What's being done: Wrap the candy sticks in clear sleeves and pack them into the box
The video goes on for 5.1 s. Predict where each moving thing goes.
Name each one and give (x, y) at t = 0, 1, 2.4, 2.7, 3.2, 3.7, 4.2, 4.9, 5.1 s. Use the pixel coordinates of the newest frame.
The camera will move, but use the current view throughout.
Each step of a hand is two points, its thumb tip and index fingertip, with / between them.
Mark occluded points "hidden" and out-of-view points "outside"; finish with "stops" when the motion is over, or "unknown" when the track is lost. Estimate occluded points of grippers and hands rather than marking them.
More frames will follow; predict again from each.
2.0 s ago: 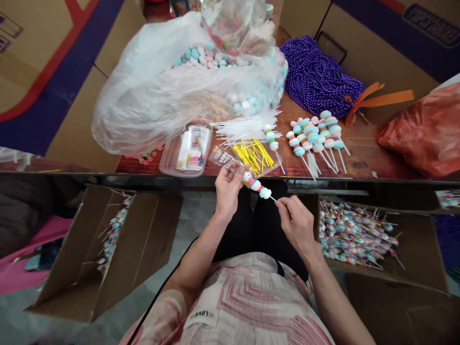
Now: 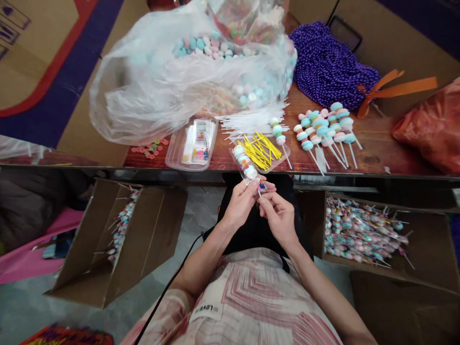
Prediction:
pastel candy stick: (246, 163) (223, 161) (259, 159) (261, 167) (268, 168) (257, 163) (273, 173) (319, 195) (379, 205)
clear printed sleeve: (244, 161) (223, 160) (259, 157) (262, 165) (269, 166) (257, 161) (273, 171) (320, 194) (381, 204)
gold twist tie: hidden hidden (244, 176) (252, 188) (256, 187) (254, 185) (266, 196) (304, 214) (351, 214)
left hand: (260, 178)/(266, 179) (228, 178)/(232, 173) (250, 176)/(246, 182) (257, 184)/(253, 187) (259, 186)/(257, 183) (259, 183)/(253, 185) (263, 182)/(274, 184) (309, 216)/(304, 218) (271, 176)/(274, 181)
right hand: (261, 198)/(261, 208) (266, 154)/(265, 157) (254, 181)/(254, 186) (255, 187)/(259, 193) (259, 186)/(261, 190) (263, 193)/(251, 187) (276, 193)/(272, 199) (295, 221)/(292, 220) (338, 214)/(335, 214)

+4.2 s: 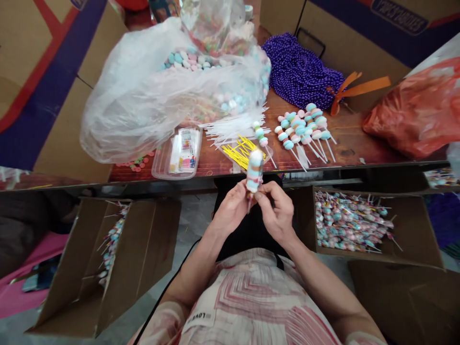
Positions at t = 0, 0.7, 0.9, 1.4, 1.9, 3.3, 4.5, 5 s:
pastel candy stick: (254, 172) (301, 189) (355, 192) hidden hidden hidden hidden hidden
clear printed sleeve: (254, 170) (302, 187) (357, 191) hidden hidden hidden hidden hidden
gold twist tie: (251, 195) (290, 208) (332, 203) hidden hidden hidden hidden hidden
pastel candy stick with green middle: (260, 133) (260, 133) (260, 133) (260, 133) (260, 133) (278, 143) (272, 141) (273, 140)
left hand: (245, 181)/(258, 183) (293, 209)/(289, 212) (254, 175)/(258, 180) (271, 116)/(277, 120) (281, 118)/(282, 114) (270, 134)/(271, 139) (272, 126)/(274, 125) (281, 117)/(285, 116)
right hand: (259, 190)/(257, 197) (282, 216)/(279, 216) (321, 204)/(319, 205) (287, 169)/(281, 166) (273, 158)/(271, 163) (287, 165)/(282, 168) (273, 157)/(271, 162) (294, 155)/(291, 161)

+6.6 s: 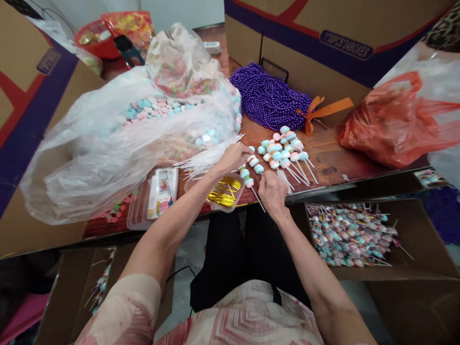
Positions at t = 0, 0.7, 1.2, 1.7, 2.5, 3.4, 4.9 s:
pastel candy stick: (267, 157) (267, 157) (262, 160) stops
pastel candy stick: hidden hidden hidden hidden (270, 158) (270, 158) (260, 161)
left hand: (247, 156)/(254, 158) (250, 151)/(252, 153) (253, 149)/(256, 150) (252, 150)/(251, 157) (253, 154)/(256, 159) (266, 150)/(269, 149) (265, 149)/(267, 144)
right hand: (264, 177)/(260, 183) (282, 169)/(285, 167) (278, 177)/(271, 181) (274, 175)/(268, 182) (265, 174)/(260, 177) (290, 173)/(289, 174) (278, 172)/(277, 175)

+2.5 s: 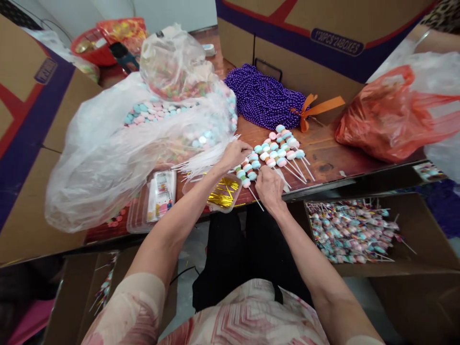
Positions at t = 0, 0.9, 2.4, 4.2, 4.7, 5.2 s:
left hand: (249, 154)/(253, 159) (262, 150)/(265, 148) (261, 149)/(263, 143) (263, 143)/(258, 146) unknown
right hand: (262, 173)/(258, 177) (286, 171)/(286, 172) (274, 171)/(274, 174) (278, 164)/(275, 168) (275, 162)/(271, 164) (292, 168)/(291, 167)

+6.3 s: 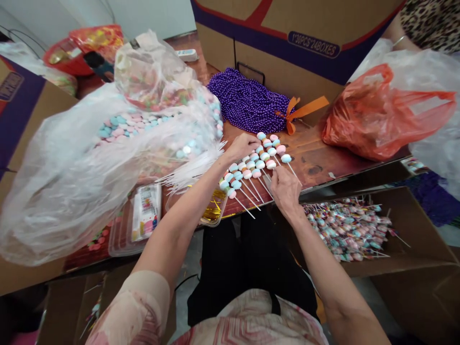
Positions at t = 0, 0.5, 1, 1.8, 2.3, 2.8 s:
right hand: (277, 173)/(271, 177) (274, 170)/(269, 173) (269, 172)/(266, 173) (294, 168)/(288, 172) (289, 167)/(284, 172) (288, 163)/(282, 167)

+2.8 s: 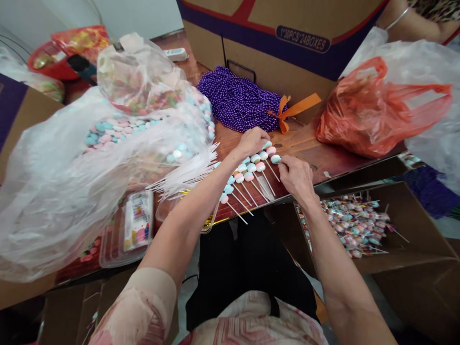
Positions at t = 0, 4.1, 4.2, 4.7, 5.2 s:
clear printed sleeve: hidden (133, 214) (137, 214) (144, 236) (188, 242)

